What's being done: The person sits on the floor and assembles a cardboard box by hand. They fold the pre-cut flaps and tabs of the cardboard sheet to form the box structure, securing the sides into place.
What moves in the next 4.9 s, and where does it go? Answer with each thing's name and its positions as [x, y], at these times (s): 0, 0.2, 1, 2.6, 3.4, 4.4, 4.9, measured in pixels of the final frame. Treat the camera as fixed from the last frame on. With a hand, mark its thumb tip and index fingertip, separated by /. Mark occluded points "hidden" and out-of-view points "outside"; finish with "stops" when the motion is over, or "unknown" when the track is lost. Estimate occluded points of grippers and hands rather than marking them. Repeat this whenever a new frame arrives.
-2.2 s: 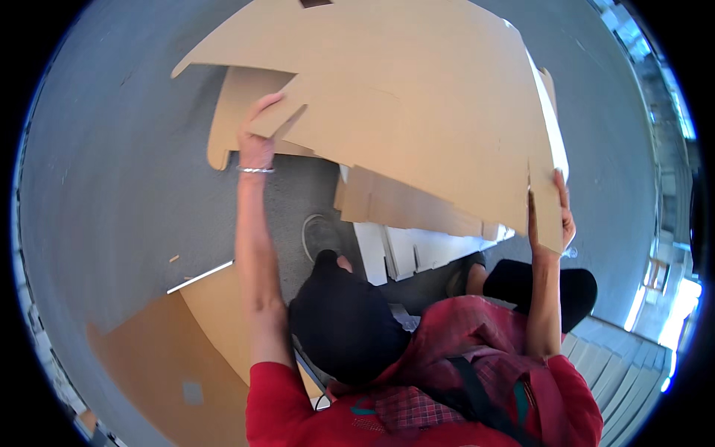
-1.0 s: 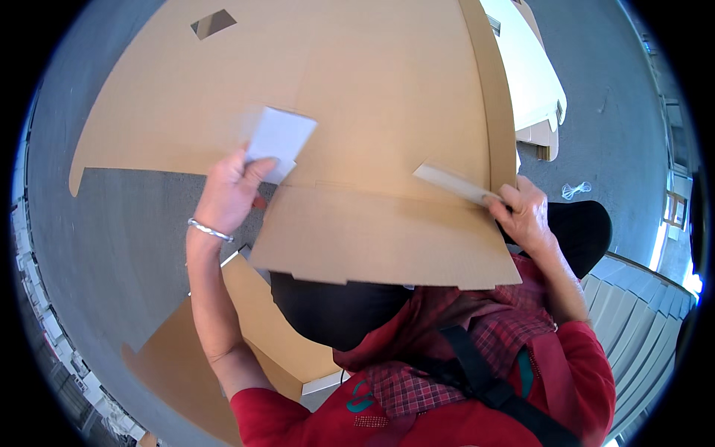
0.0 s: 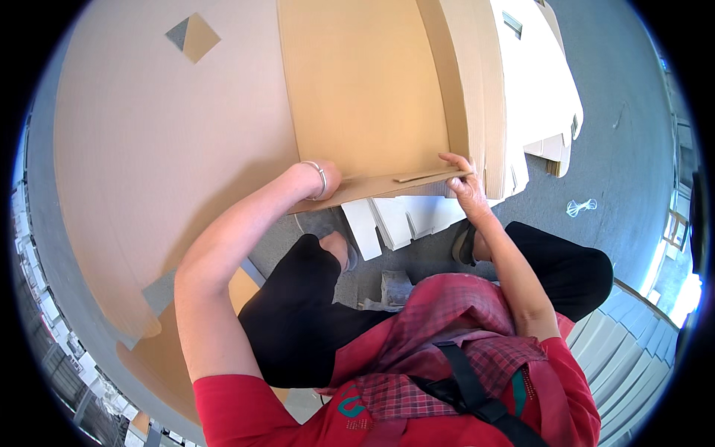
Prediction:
brown die-cut cardboard box with diamond hole: [302, 89] [295, 97] [294, 111] [268, 111] [248, 133] [252, 147] [239, 111]
left hand: [319, 187]/[317, 190] [319, 182]/[319, 175] [340, 184]/[349, 179] [294, 215]/[291, 216] [312, 228]/[313, 219] [321, 239]/[320, 226] [326, 234]/[331, 224]
right hand: [444, 179]/[444, 159] [445, 154]/[446, 151] [442, 123]/[445, 104] [401, 216]/[408, 194] [390, 185]/[405, 165] [373, 213]/[360, 210] [385, 205]/[376, 202]

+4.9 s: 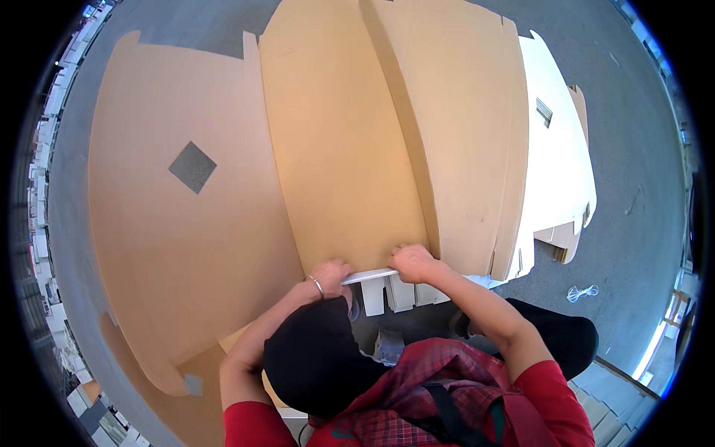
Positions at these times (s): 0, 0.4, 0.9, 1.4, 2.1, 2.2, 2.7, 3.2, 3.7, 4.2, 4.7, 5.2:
brown die-cut cardboard box with diamond hole: [290, 151] [298, 132] [377, 108] [403, 137] [407, 154] [409, 151] [415, 128] [398, 137] [382, 171] stops
left hand: [340, 283]/[347, 275] [335, 280]/[345, 272] [294, 204]/[295, 203] [276, 152]/[262, 143] [272, 141]/[261, 131] [279, 150]/[270, 134] [314, 226]/[324, 215] [310, 236]/[316, 230] [264, 108]/[257, 102] [265, 114]/[262, 112] [263, 114]/[263, 109] [267, 108]/[268, 98]
right hand: [399, 269]/[392, 265] [425, 264]/[410, 245] [469, 208]/[469, 206] [410, 273]/[411, 269] [366, 284]/[367, 281] [365, 279]/[367, 276] [391, 207]/[398, 193] [530, 143]/[541, 133] [516, 221]/[524, 198] [518, 240]/[527, 214] [522, 240]/[528, 218] [510, 250]/[518, 230]

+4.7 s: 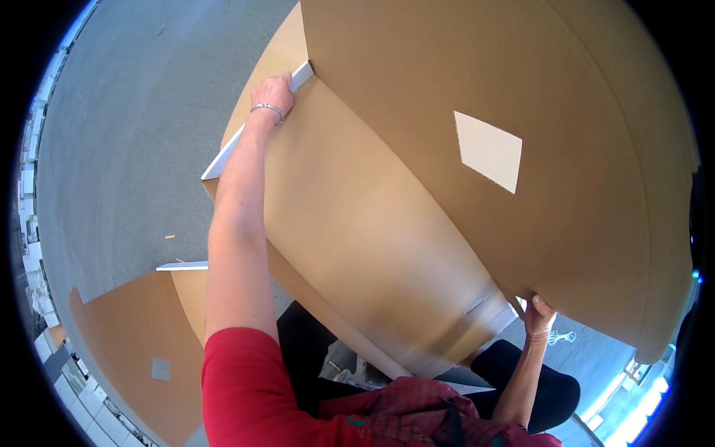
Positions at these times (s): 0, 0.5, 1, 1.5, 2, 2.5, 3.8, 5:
brown die-cut cardboard box with diamond hole: [419, 201] [422, 201] [422, 196] [409, 197] [478, 189] [488, 193] [472, 211] [470, 182]
left hand: [284, 93]/[285, 86] [290, 86]/[294, 74] [302, 70]/[312, 56] [238, 141]/[232, 117] [227, 143]/[209, 121] [309, 257]/[335, 251] [301, 289]/[317, 281] [347, 297]/[354, 256]
right hand: [536, 300]/[546, 277] [522, 308]/[535, 288] [520, 311]/[532, 293] [521, 300]/[531, 283] [555, 269]/[565, 261] [484, 272]/[487, 264] [479, 272]/[480, 255] [462, 252]/[465, 241]

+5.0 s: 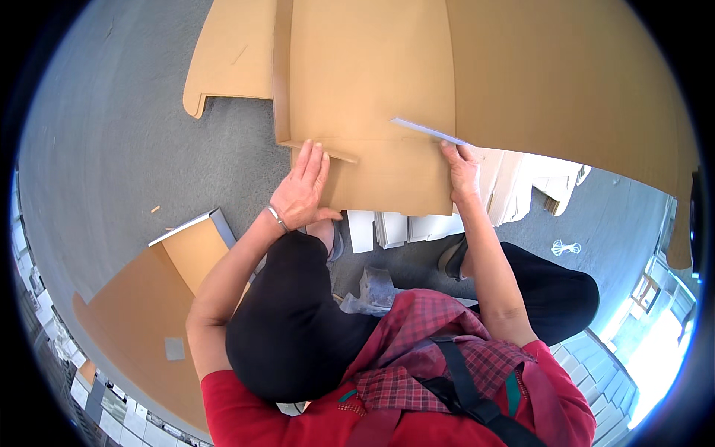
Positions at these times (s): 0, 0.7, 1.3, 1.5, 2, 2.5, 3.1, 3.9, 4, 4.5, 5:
brown die-cut cardboard box with diamond hole: [436, 67] [432, 56] [433, 50] [441, 54] [437, 53] [436, 62] [429, 60] [435, 27] [438, 27] outside [83, 107]
left hand: [330, 204]/[328, 156] [311, 180]/[328, 152] [340, 125]/[339, 129] [353, 127]/[350, 108] [368, 146]/[375, 125] [348, 164]/[352, 157] [358, 177]/[366, 173] [337, 113]/[321, 97] [342, 112]/[329, 92] [332, 92]/[296, 66] [198, 196]/[199, 164]
right hand: [443, 141]/[445, 133] [469, 138]/[454, 133] [460, 124]/[468, 124] [459, 123]/[473, 119] [435, 172]/[442, 148] [425, 161]/[409, 151] [418, 169]/[411, 167] [452, 187]/[461, 179] [453, 179]/[456, 179] [478, 111]/[470, 98] outside

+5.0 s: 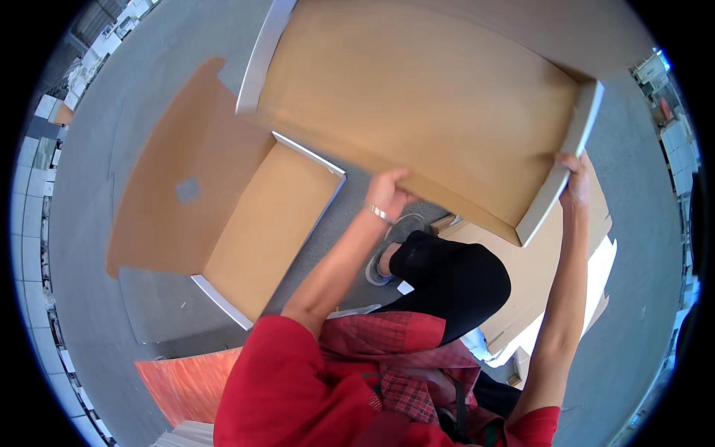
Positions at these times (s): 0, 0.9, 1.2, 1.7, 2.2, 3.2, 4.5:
brown die-cut cardboard box with diamond hole: [447, 73] [224, 213] [238, 212] [234, 207] [259, 134] stops
left hand: [411, 166]/[416, 157] [290, 238]/[291, 229] [296, 230]/[301, 225] [284, 234]/[292, 236] [274, 243]/[283, 251] [307, 172]/[317, 173] [448, 239]/[441, 234]
right hand: [562, 157]/[560, 138] [412, 165]/[420, 141] [435, 175]/[439, 153] [442, 186]/[442, 168] [455, 180]/[455, 165] [432, 405]/[425, 391] [507, 338]/[512, 345]

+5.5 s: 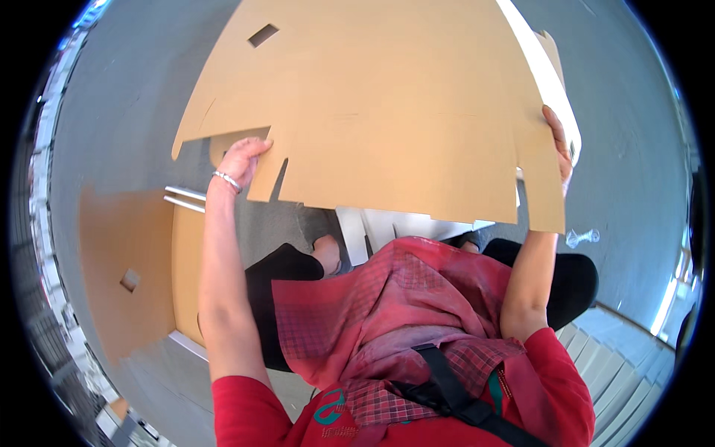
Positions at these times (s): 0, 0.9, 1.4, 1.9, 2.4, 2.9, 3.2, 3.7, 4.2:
brown die-cut cardboard box with diamond hole: [374, 89] [286, 80] [288, 94] [303, 113] [306, 98] [303, 99] stops
left hand: [267, 142]/[268, 147] [244, 129]/[245, 106] [251, 135]/[251, 131] [269, 198]/[279, 183] [290, 200]/[293, 176] [291, 170]/[291, 176] [302, 191]/[285, 171] [321, 184]/[327, 172] [327, 186]/[334, 182]
right hand: [539, 138]/[539, 109] [557, 122]/[542, 113] [455, 133]/[476, 143] [429, 220]/[416, 193] [404, 199]/[405, 183] [407, 163]/[421, 173] [405, 163]/[426, 164] [402, 183]/[428, 179] [375, 195]/[370, 176]

